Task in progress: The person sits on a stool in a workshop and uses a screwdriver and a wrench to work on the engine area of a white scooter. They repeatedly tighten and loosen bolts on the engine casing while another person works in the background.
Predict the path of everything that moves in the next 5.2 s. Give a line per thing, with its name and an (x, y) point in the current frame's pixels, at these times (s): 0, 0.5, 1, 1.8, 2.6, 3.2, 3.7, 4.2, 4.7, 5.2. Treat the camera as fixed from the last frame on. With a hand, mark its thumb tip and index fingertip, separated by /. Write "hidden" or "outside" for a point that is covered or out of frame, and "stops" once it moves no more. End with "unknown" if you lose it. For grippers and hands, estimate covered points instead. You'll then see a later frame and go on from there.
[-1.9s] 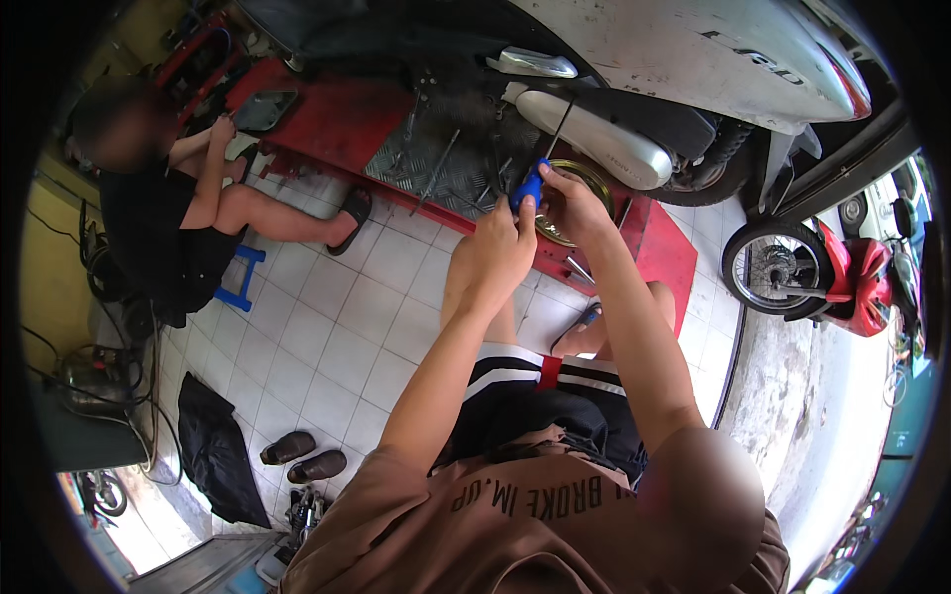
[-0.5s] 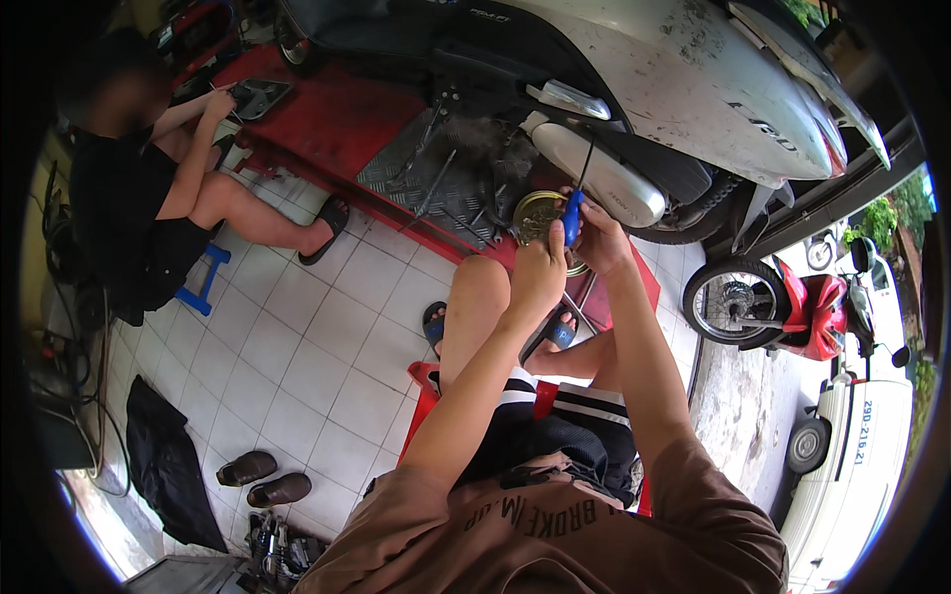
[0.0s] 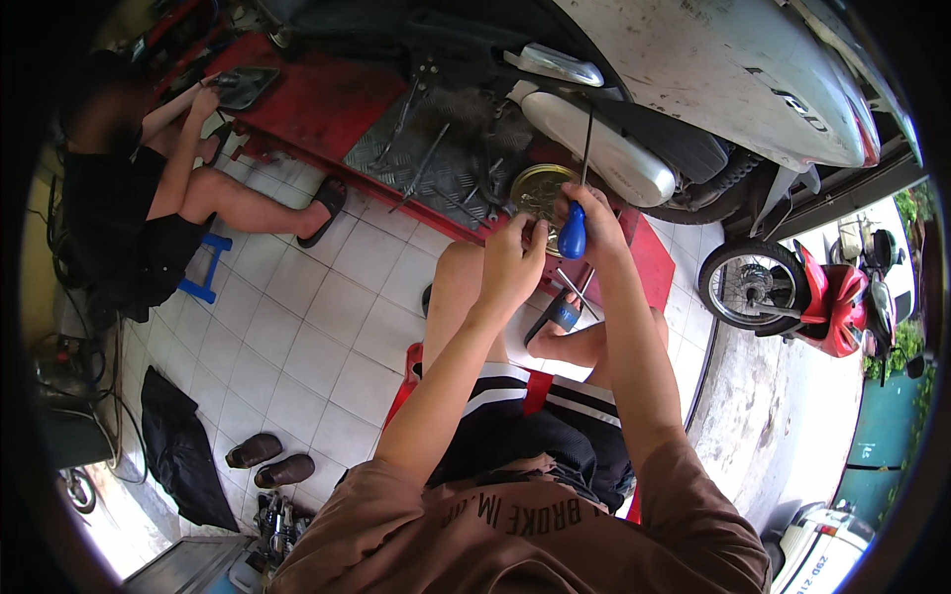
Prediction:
blue-handled screwdriver: (578, 200) (604, 224) (591, 240) (593, 265) (584, 244) (613, 255) (680, 251) (694, 234) (687, 226) (684, 229)
left hand: (544, 219)/(541, 229) (585, 139)/(582, 135) (579, 106)/(574, 103) (532, 218)/(537, 226) (542, 237)/(550, 248) (590, 298)/(578, 290) (656, 293)/(636, 288) (671, 269)/(648, 264) (666, 268)/(641, 259) (658, 269)/(635, 259)
right hand: (567, 185)/(563, 195) (591, 229)/(592, 227) (592, 260)/(597, 257) (594, 269)/(595, 268) (591, 248)/(586, 256) (633, 261)/(614, 263) (678, 276)/(671, 240) (691, 271)/(695, 231) (679, 262)/(685, 223) (679, 263)/(683, 224)

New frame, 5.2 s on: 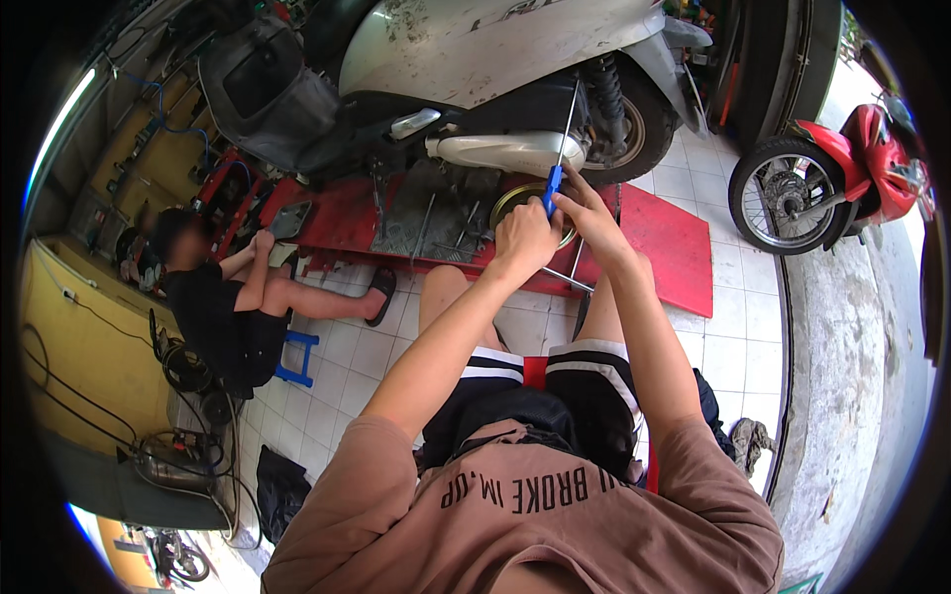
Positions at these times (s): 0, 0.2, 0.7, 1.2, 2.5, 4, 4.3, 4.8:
blue-handled screwdriver: (557, 168) (559, 168) (557, 166) (557, 166) (572, 140) (566, 141) (567, 131) (544, 130)
left hand: (557, 213)/(538, 216) (558, 213)/(536, 216) (557, 212)/(540, 217) (559, 214)/(542, 218) (562, 146)/(571, 163) (573, 165)/(547, 186) (558, 147)/(570, 184) (526, 145)/(551, 178)
right hand: (554, 195)/(565, 165) (555, 198)/(565, 167) (554, 198)/(565, 162) (555, 197)/(563, 162) (586, 148)/(560, 130) (574, 125)/(558, 136) (582, 133)/(555, 117) (564, 138)/(540, 120)

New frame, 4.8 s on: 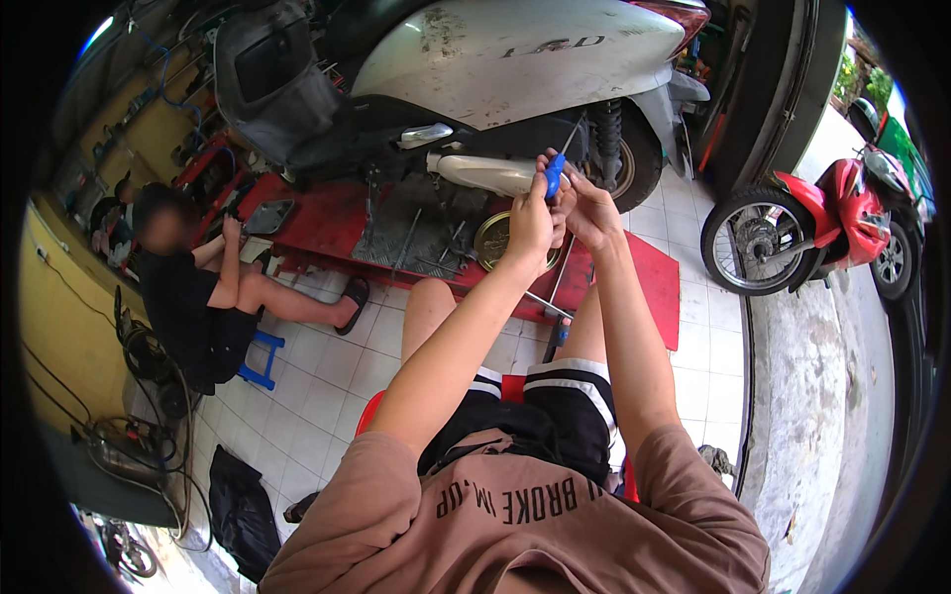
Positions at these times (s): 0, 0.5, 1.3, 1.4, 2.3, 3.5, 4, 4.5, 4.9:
left hand: (542, 172)/(560, 204) (547, 174)/(538, 192) (543, 172)/(536, 200) (556, 189)/(530, 199) (561, 184)/(547, 209) (566, 180)/(550, 211) (578, 189)/(546, 212) (565, 184)/(537, 214) (573, 197)/(544, 212)
right hand: (575, 170)/(552, 150) (577, 161)/(561, 163) (563, 166)/(548, 154) (565, 165)/(549, 160) (572, 159)/(559, 164) stops

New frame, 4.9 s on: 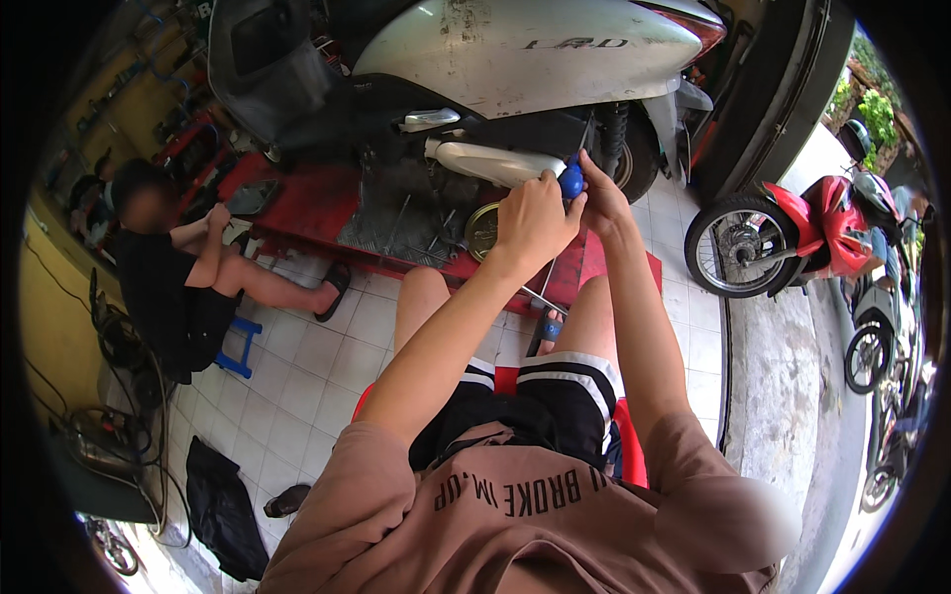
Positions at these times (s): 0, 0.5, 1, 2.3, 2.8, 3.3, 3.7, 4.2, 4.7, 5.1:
blue-handled screwdriver: (574, 169) (575, 172) (576, 170) (503, 294) (504, 299) (506, 302) (508, 303) (411, 247) (410, 251) (407, 241)
metal T-handle socket wrench: (548, 275) (548, 275) (548, 275) (548, 275) (548, 275) (548, 275) (548, 275) (518, 227) stops
left hand: (585, 194)/(553, 207) (587, 187)/(552, 205) (583, 186)/(556, 210) (506, 322)/(505, 341) (507, 322)/(505, 342) (511, 334)/(502, 348) (513, 335)/(503, 347) (413, 260)/(405, 279) (406, 266)/(401, 277) (402, 248)/(387, 256)
right hand: (582, 155)/(569, 163) (585, 155)/(569, 163) (582, 147)/(572, 162) (535, 254)/(536, 255) (525, 263)/(524, 265) (511, 250)/(507, 259) (514, 256)/(512, 263) (545, 287)/(549, 286) (550, 278)/(557, 286) (562, 256)/(564, 261)

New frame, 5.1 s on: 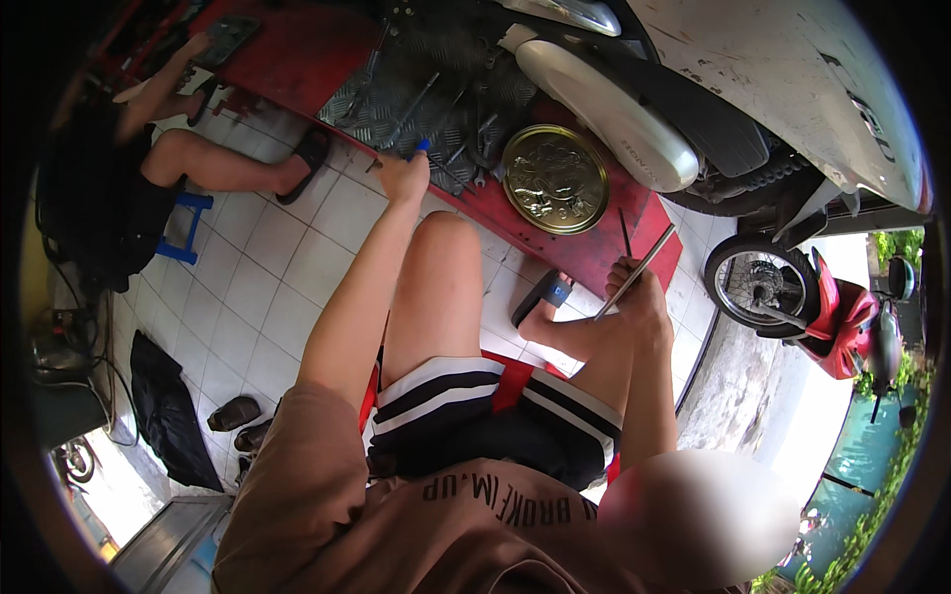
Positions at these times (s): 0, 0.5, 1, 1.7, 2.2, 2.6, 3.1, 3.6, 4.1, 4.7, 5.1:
metal T-handle socket wrench: (630, 260) (644, 513) (714, 560) (729, 521) (725, 434) (703, 458) (716, 434) (683, 360) (680, 352) (688, 354) (689, 351)
left hand: (414, 152)/(389, 155) (602, 412)/(593, 346) (603, 407)/(606, 372) (605, 427)/(592, 415) (628, 360)/(619, 347) (608, 347)/(595, 341) (629, 352)/(617, 349) (593, 327)/(580, 317) (602, 320)/(587, 311) (615, 296)/(593, 295) (611, 310)/(593, 310)
right hand: (628, 256)/(628, 265) (590, 359)/(574, 348) (593, 350)/(575, 350) (639, 318)/(618, 329) (644, 241)/(627, 252) (623, 252)/(608, 259) (636, 248)/(619, 257) (599, 229)/(585, 243) (599, 221)/(589, 237) (600, 234)/(593, 240) (601, 232)/(592, 236)

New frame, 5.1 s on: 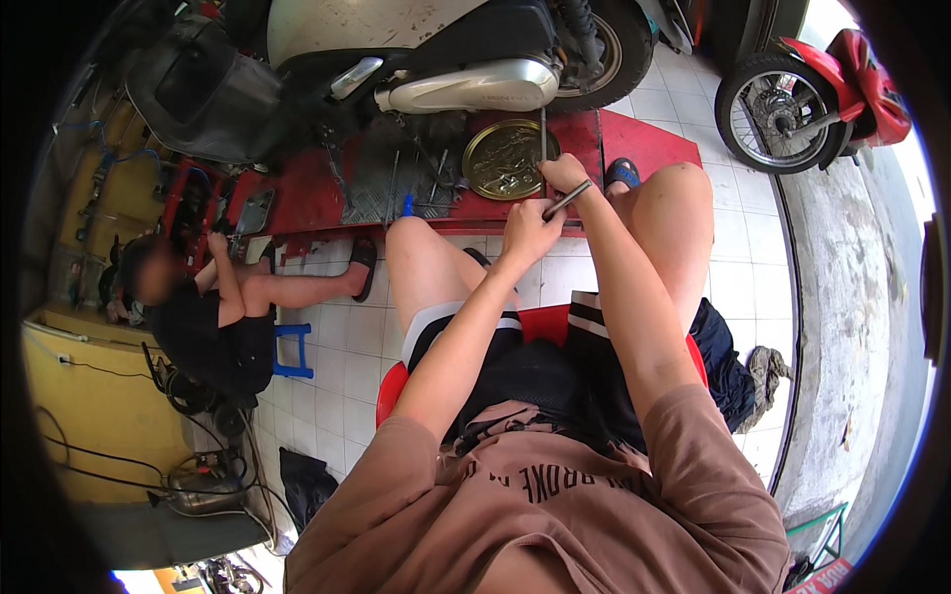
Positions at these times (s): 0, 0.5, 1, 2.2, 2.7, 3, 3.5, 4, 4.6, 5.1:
left hand: (563, 208)/(555, 219) (561, 201)/(550, 213) (525, 181)/(530, 208) (524, 219)/(541, 227) (529, 240)/(516, 216) (541, 233)/(526, 222) (541, 230)/(528, 218) (545, 230)/(534, 217) (537, 200)/(521, 217) (507, 178)/(542, 204)
right hand: (542, 166)/(549, 175) (543, 164)/(550, 170) (529, 169)/(537, 174) (533, 174)/(548, 175) (541, 171)/(550, 177) (543, 170)/(555, 173) (548, 164)/(561, 168) (548, 166)/(561, 168) (546, 140)/(553, 139) (520, 176)/(519, 187)

